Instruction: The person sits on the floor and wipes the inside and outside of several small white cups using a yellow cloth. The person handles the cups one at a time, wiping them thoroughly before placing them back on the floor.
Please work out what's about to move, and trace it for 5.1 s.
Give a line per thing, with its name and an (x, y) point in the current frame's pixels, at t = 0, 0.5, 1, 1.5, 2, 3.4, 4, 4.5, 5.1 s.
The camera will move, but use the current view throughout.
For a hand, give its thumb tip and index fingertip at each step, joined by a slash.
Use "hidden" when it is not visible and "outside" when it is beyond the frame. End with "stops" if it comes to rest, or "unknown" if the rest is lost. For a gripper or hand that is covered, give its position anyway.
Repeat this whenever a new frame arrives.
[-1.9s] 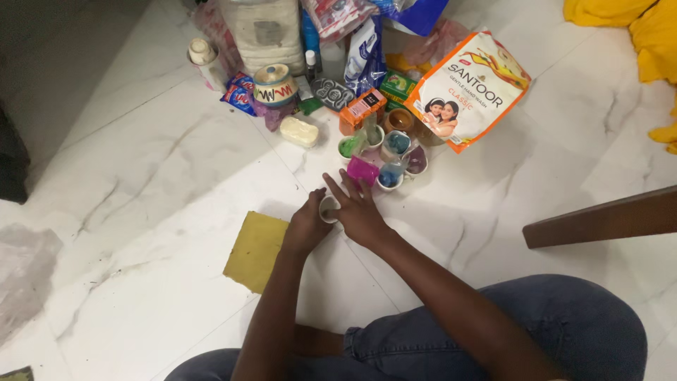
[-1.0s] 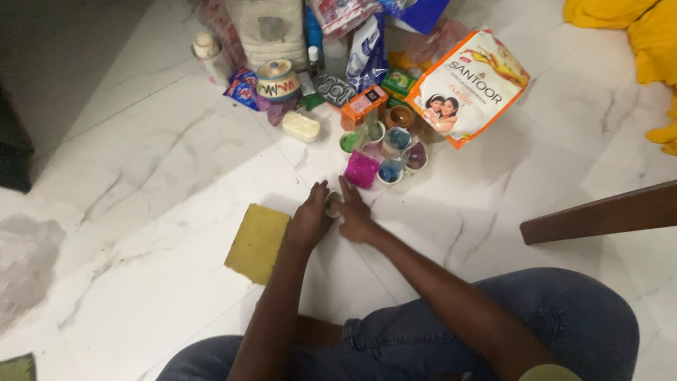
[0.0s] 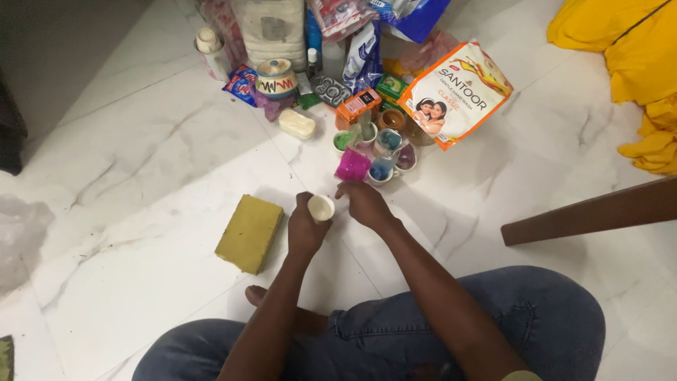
small white cup: (320, 207) (321, 202) (324, 203) (324, 201) (326, 202) (319, 183) stops
left hand: (330, 222)/(312, 200) (323, 210)/(313, 184) (316, 214)/(312, 199) (311, 207)/(311, 196) (313, 207)/(314, 203) (325, 215)/(318, 194) (333, 211)/(331, 200) (284, 172)/(284, 163) (265, 140)/(235, 121)
right hand: (356, 202)/(341, 196) (335, 211)/(316, 184) (325, 219)/(320, 194) (328, 218)/(324, 190) (329, 220)/(325, 186) (350, 193)/(341, 190) (348, 196)/(332, 182) (347, 193)/(331, 180) (344, 188)/(329, 172)

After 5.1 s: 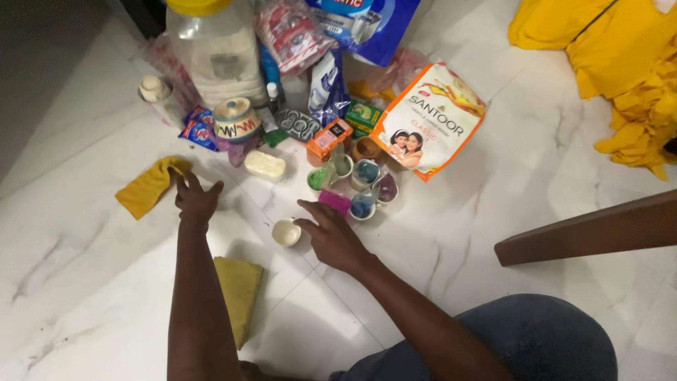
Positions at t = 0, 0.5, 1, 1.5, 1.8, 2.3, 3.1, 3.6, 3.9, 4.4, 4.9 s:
small white cup: (287, 232) (287, 232) hidden hidden hidden hidden hidden (301, 292) (299, 291) (311, 288) (279, 264)
yellow wiping cloth: (151, 185) (164, 187) (340, 241) (309, 240) (295, 251) (310, 295) (283, 292) (301, 267) (312, 273) (319, 274) (320, 216)
left hand: (224, 185)/(187, 169) (204, 177)/(193, 175) (308, 238)/(298, 220) (308, 243)/(286, 228) (315, 252)/(298, 232) (323, 313)/(319, 283) (316, 295)/(305, 256) (317, 296)/(309, 260) (315, 310)/(314, 272) (323, 299)/(311, 254) (304, 265)/(272, 256)
right hand: (317, 237)/(298, 222) (328, 230)/(311, 213) (337, 222)/(342, 201) (314, 248)/(305, 230) (305, 273)/(299, 244) (319, 329)/(319, 311) (338, 288)/(312, 281) (326, 302)/(314, 294) (326, 324)/(307, 304) (317, 328)/(317, 300) (333, 224)/(322, 212)

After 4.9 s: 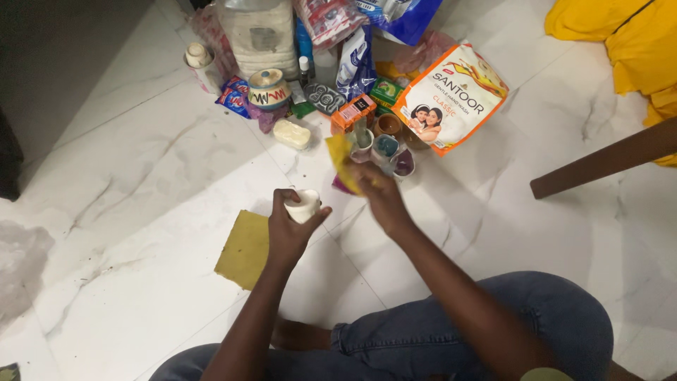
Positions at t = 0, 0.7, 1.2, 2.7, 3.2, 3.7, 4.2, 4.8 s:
small white cup: (303, 205) (327, 220) (304, 204) (307, 222) (309, 221) (310, 218) (301, 230) (305, 234)
yellow wiping cloth: (345, 161) (347, 175) (349, 184) (312, 225) (312, 226) (315, 214) (317, 242) (312, 241)
left hand: (325, 210)/(296, 201) (349, 231)/(327, 237) (326, 218)/(299, 180) (318, 228)/(312, 211) (318, 228)/(313, 213) (325, 234)/(311, 209) (312, 252)/(311, 228) (309, 243)/(322, 209)
right hand: (355, 173)/(345, 164) (329, 246)/(320, 214) (354, 183)/(349, 166) (294, 241)/(305, 218) (296, 242)/(310, 216) (312, 220)/(312, 216) (305, 265)/(310, 246) (314, 258)/(304, 243)

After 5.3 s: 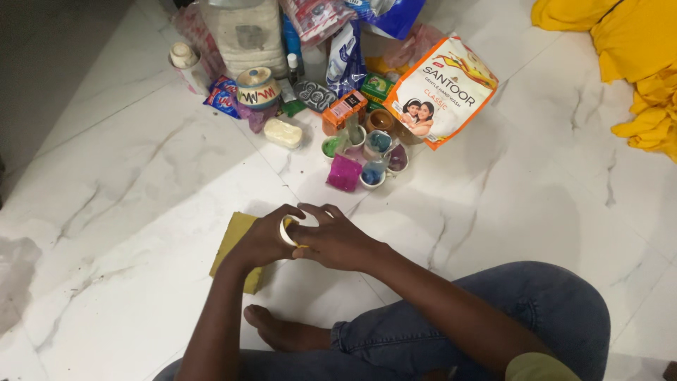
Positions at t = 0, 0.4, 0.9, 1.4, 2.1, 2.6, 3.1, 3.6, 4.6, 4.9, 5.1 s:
small white cup: (289, 230) (301, 236) (294, 214) (298, 253) (303, 245) (305, 231) (303, 227) (300, 223) (312, 220) (313, 230) (308, 220)
yellow wiping cloth: (295, 237) (307, 249) (329, 204) (305, 241) (315, 241) (321, 225) (302, 215) (314, 218) (349, 244) (354, 255) (341, 234)
left hand: (301, 257)/(302, 218) (301, 250)/(310, 219) (311, 221)/(298, 186) (303, 279)/(308, 241) (310, 272)/(316, 242) (313, 239)/(309, 207) (293, 207)/(300, 209) (310, 215)/(306, 207) (330, 238)/(324, 202) (336, 251)/(326, 201) (331, 240)/(312, 191)
right hand: (297, 259)/(290, 238) (302, 266)/(306, 250) (330, 205)/(323, 193) (321, 250)/(310, 254) (333, 247)/(307, 246) (316, 234)/(310, 227) (308, 249)/(303, 211) (308, 238)/(310, 208) (329, 261)/(312, 230) (338, 267)/(314, 236) (318, 236)/(313, 233)

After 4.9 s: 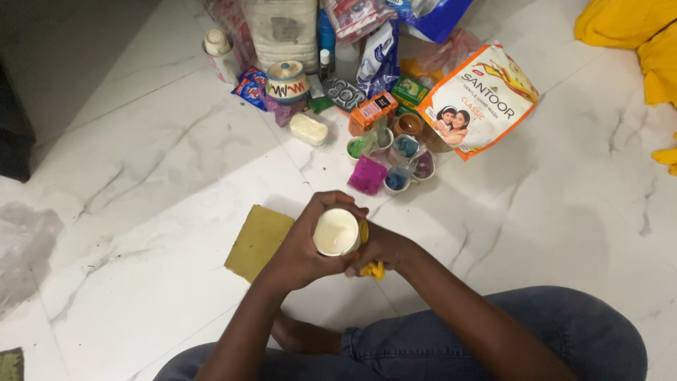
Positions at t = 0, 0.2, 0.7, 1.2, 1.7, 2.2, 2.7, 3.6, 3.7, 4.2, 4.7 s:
small white cup: (336, 233) (334, 225) (320, 208) (309, 226) (311, 222) (231, 200) (233, 207) (230, 213) stops
yellow wiping cloth: (370, 260) (358, 238) (375, 170) (336, 218) (366, 203) (376, 189) (407, 175) (380, 179) (387, 173) (395, 186) (370, 193)
small white cup: (397, 182) (397, 182) (397, 182) (397, 182) (397, 182) (397, 182) (397, 182) hidden hidden hidden (352, 158)
small plastic bag of blue powder: (396, 180) (396, 180) (396, 180) (396, 180) (396, 180) (396, 180) (396, 180) (361, 180) stops
olive-yellow sponge block: (257, 241) (257, 241) (257, 241) (257, 241) (257, 241) (175, 224) stops
left hand: (358, 256)/(351, 203) (352, 244)/(338, 192) (327, 226)/(310, 183) (308, 214)/(314, 206) (322, 234)/(307, 214) (249, 209)/(228, 210) (241, 219)/(222, 213) (279, 210)/(262, 204) (280, 213)/(263, 205) (278, 200)/(268, 190) (310, 179)/(319, 176)
right hand: (353, 271)/(331, 237) (335, 238)/(330, 235) (363, 197)/(370, 149) (337, 234)/(316, 225) (352, 210)/(347, 201) (366, 192)/(366, 182) (414, 177)/(408, 163) (375, 184)/(374, 165) (384, 178)/(377, 157) (400, 192)/(396, 179) (369, 196)/(358, 170)

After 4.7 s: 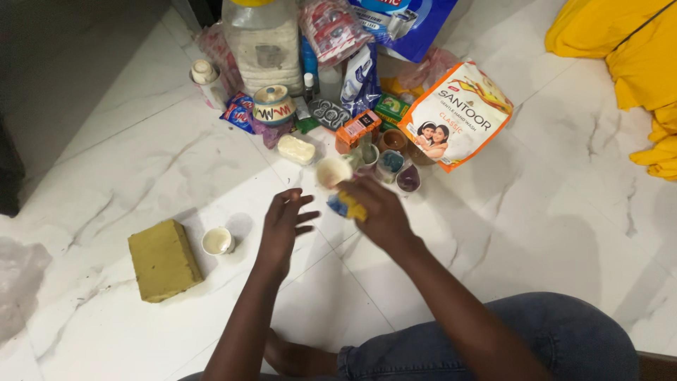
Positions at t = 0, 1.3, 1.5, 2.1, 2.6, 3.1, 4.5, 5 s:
yellow wiping cloth: (353, 206) (341, 188) (310, 233) (321, 237) (369, 198) (364, 188) (302, 230) (323, 257)
small white cup: (334, 174) (311, 222) (307, 227) (313, 227) (295, 222) (298, 229) (296, 237) (305, 239)
left hand: (294, 196)/(304, 193) (293, 206)/(311, 203) (297, 205)/(312, 206) (293, 209)/(309, 212) (275, 203)/(292, 201) (283, 211)/(299, 199) (284, 214)/(289, 219) (289, 217)/(293, 220)
right hand: (353, 210)/(341, 185) (337, 193)/(337, 179) (319, 240)/(304, 231) (324, 240)/(318, 238) (374, 204)/(362, 193) (365, 186)/(371, 174) (309, 255)/(306, 254) (317, 244)/(313, 249)

